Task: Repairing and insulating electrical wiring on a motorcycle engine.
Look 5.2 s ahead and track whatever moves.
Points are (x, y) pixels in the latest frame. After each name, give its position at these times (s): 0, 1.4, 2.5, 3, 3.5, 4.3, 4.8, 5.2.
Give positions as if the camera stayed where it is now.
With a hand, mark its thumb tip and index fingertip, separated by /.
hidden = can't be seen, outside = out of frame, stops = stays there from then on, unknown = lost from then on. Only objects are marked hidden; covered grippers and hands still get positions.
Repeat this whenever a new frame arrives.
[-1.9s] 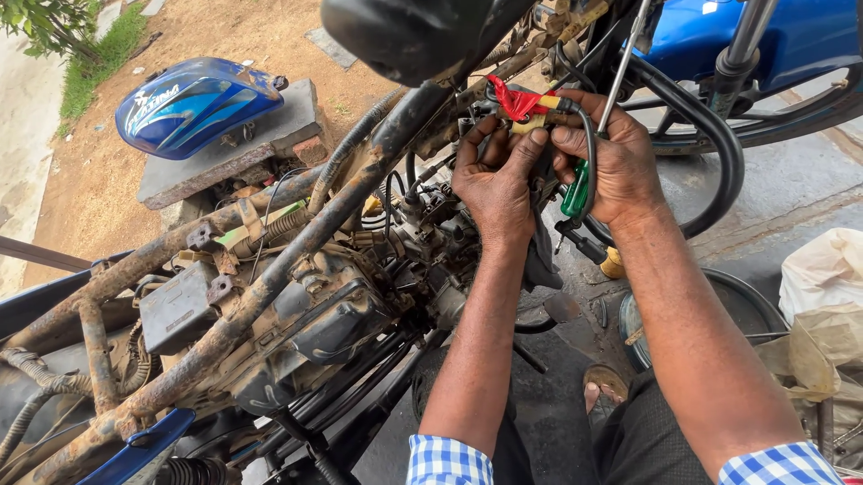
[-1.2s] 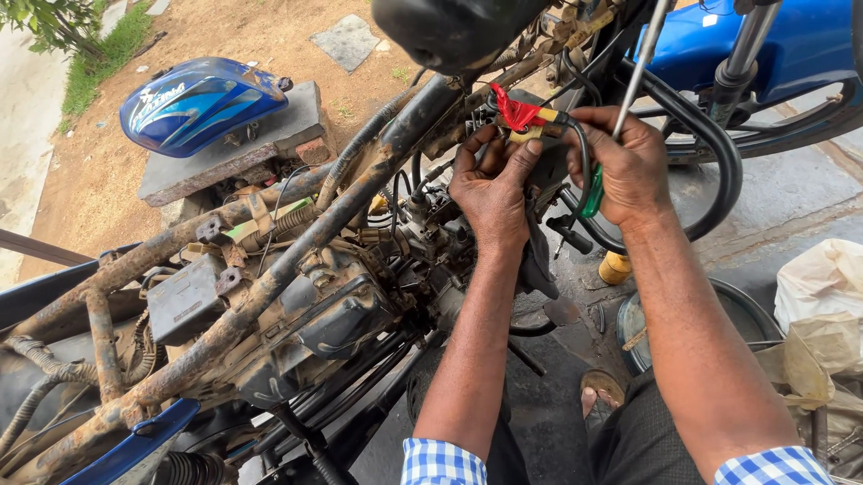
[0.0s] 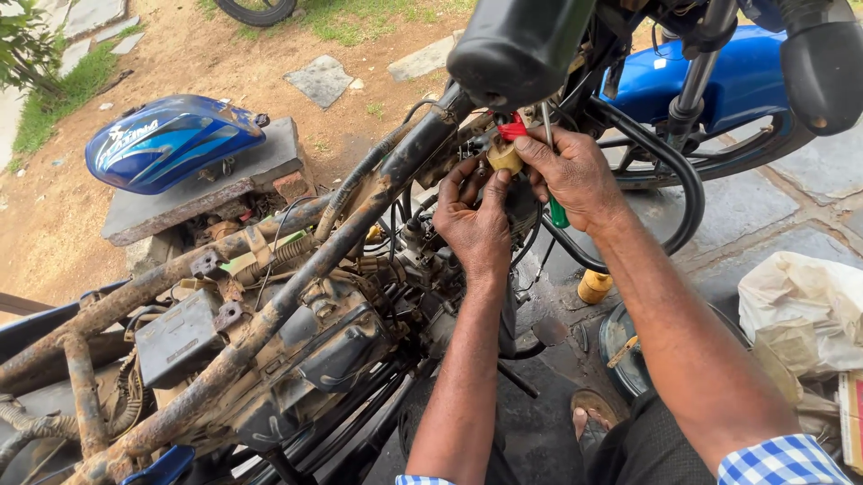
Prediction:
green-handled screwdriver: (550, 151) (555, 145) (584, 148) (586, 156) (588, 168) (590, 167) (590, 154) (578, 158)
red-taped ignition coil with black cable: (508, 140) (519, 150) (533, 142) (538, 132) (545, 133) (539, 141) (536, 131) (532, 128)
left hand: (502, 173)/(477, 161) (508, 171)/(483, 152) (521, 178)/(496, 150) (493, 197)/(477, 177) (500, 198)/(483, 180) (490, 204)/(476, 188) (476, 212)/(462, 193) (485, 203)/(476, 179)
right hand: (522, 141)/(512, 143) (547, 129)/(527, 147) (553, 143)/(547, 158) (567, 137)/(550, 141) (571, 145)/(552, 140) (555, 151)/(547, 150) (560, 134)/(548, 144) (559, 133)/(536, 143)

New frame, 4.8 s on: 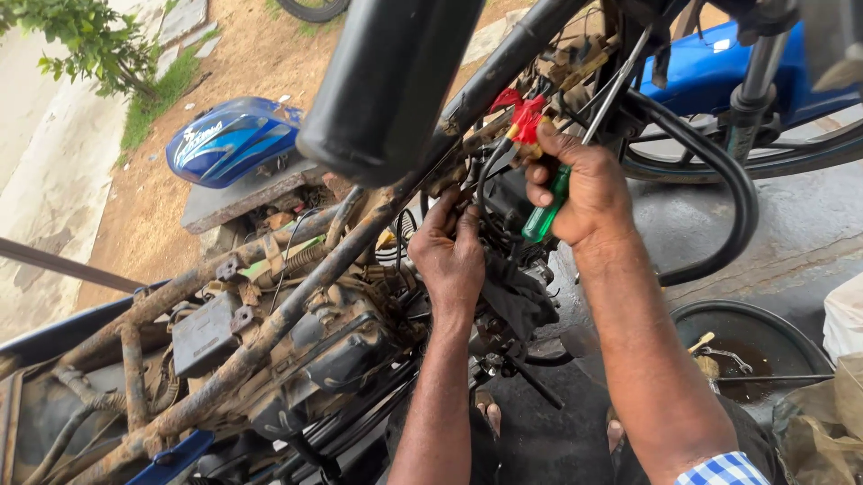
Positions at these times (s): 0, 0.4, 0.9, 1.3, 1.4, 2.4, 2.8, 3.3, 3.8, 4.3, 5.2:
green-handled screwdriver: (585, 141) (571, 147) (575, 144) (570, 145) (571, 147) (570, 151) (570, 143) (580, 148) (582, 148) (580, 155) (572, 147)
dark grey rag: (519, 296) (519, 296) (519, 296) (519, 296) (519, 296) (519, 296) (519, 296) (519, 296) (519, 296) (519, 296) (497, 280)
left hand: (469, 210)/(456, 189) (477, 200)/(469, 175) (501, 179)/(487, 157) (499, 175)/(485, 158) (498, 176)/(485, 159) (495, 169)/(492, 160) (495, 173)/(493, 163) (506, 193)/(488, 175) (503, 179)/(491, 171) (508, 182)/(487, 168) (452, 167)/(475, 170)
right hand: (549, 123)/(540, 133) (546, 122)/(526, 133) (540, 128)/(529, 133) (537, 129)/(533, 130) (537, 132)/(535, 133) (533, 135)/(529, 132) (520, 132)/(520, 135) (541, 128)/(535, 131) (543, 126)/(537, 127) (541, 134)/(534, 136) (550, 105)/(542, 119)

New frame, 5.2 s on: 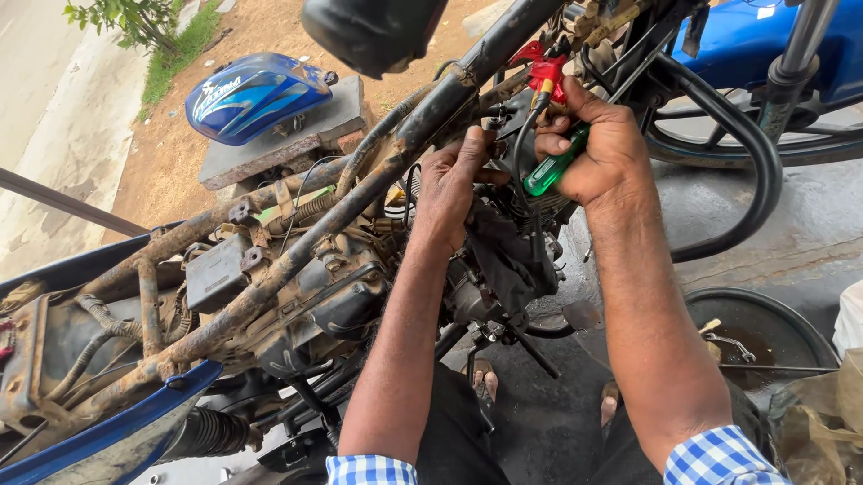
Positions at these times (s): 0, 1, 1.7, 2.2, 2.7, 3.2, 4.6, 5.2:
dark grey rag: (506, 249) (495, 289) (392, 224) (365, 180) (384, 195) stops
left hand: (472, 131)/(495, 139) (512, 218)/(509, 204) (400, 82)/(393, 75) (511, 133)/(489, 103) (526, 129)/(513, 115) (520, 144)/(506, 124) (510, 126)/(496, 132) (502, 121)/(494, 117)
right hand: (576, 74)/(567, 88) (577, 82)/(563, 94) (558, 98)/(559, 94) (561, 99)/(557, 95) (562, 99)/(556, 95) (554, 90)/(540, 98) (550, 90)/(550, 93) (548, 91)/(552, 88)

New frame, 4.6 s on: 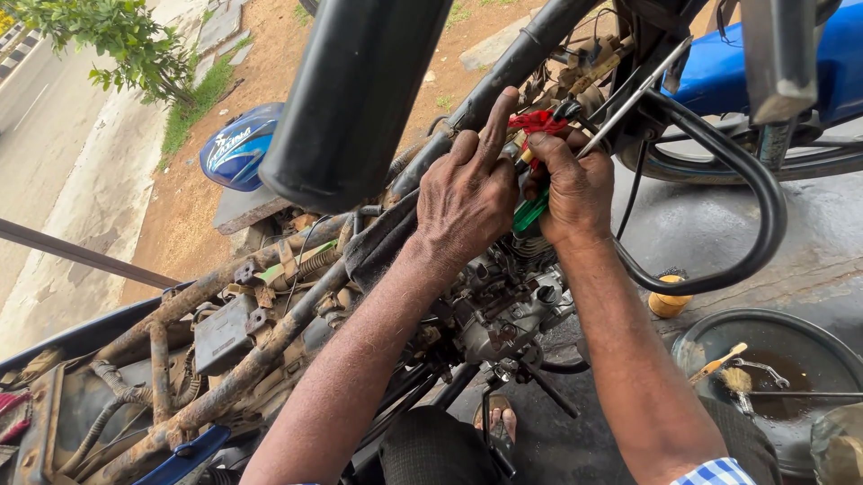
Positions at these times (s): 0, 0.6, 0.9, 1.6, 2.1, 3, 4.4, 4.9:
green-handled screwdriver: (587, 148) (588, 154) (584, 163) (606, 169) (620, 165) (609, 169) (595, 150) (586, 161)
red-taped ignition coil with black cable: (537, 131) (535, 130) (534, 134) (532, 140) (550, 141) (547, 146) (527, 136) (518, 151)
left hand: (502, 175)/(488, 182) (494, 170)/(485, 167) (498, 172)/(490, 160) (512, 167)/(500, 157) (536, 163)/(524, 148) (528, 163)/(527, 147) (511, 174)/(498, 147) (506, 166)/(496, 146)
right hand: (538, 138)/(539, 140) (537, 139)/(541, 135) (540, 140)/(542, 136) (572, 157)/(564, 142) (578, 144)/(576, 140) (566, 148)/(568, 140) (551, 136)/(556, 135) (549, 152)/(547, 159)

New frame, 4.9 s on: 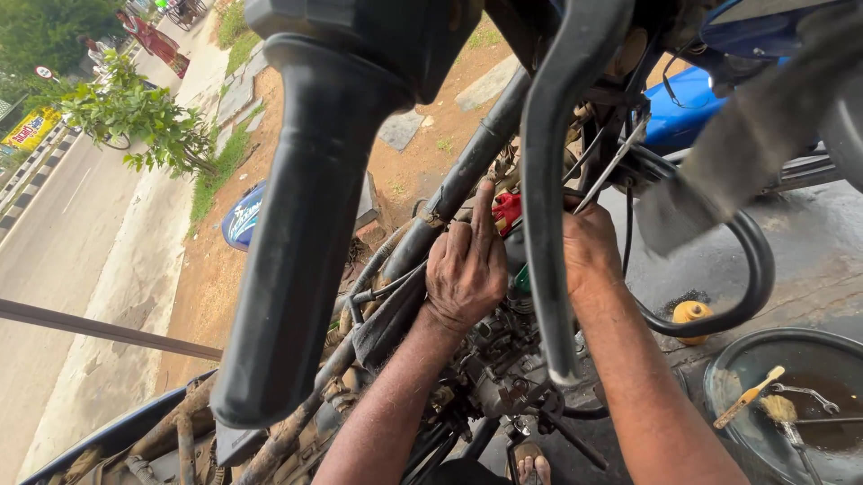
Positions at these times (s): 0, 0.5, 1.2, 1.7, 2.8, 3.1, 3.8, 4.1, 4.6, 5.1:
green-handled screwdriver: (577, 207) (564, 242) (577, 217) (577, 219) (569, 214) (561, 207) (561, 210) (561, 217) (556, 217) (579, 218)
red-taped ignition coil with black cable: (507, 210) (514, 214) (517, 212) (522, 214) (513, 213) (508, 205) (511, 205) (512, 203) (510, 203) (520, 198)

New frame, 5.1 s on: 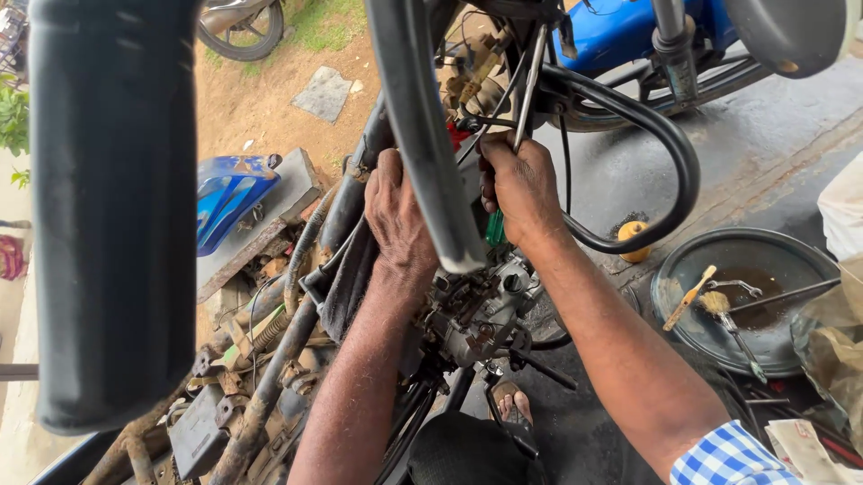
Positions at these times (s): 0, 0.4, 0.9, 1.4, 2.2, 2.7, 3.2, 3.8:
green-handled screwdriver: (518, 145) (597, 276) (570, 210) (567, 206) (556, 208) (562, 206) (564, 194) (571, 192)
red-taped ignition coil with black cable: (457, 136) (469, 139) (490, 151) (483, 155) (476, 151) (475, 148) (466, 142) (468, 140)
left hand: (446, 177)/(423, 152) (449, 166)/(449, 161) (474, 172)/(474, 164) (465, 177)/(466, 176) (450, 175)/(448, 158) (455, 170)/(449, 143) (451, 173)/(446, 159) (447, 175)/(448, 159)
right hand: (487, 143)/(480, 153) (594, 281)/(589, 245) (588, 255)/(585, 224) (586, 251)/(585, 214) (582, 243)/(575, 231) (588, 221)/(581, 247) (586, 225)/(590, 219) (580, 229)/(589, 229)

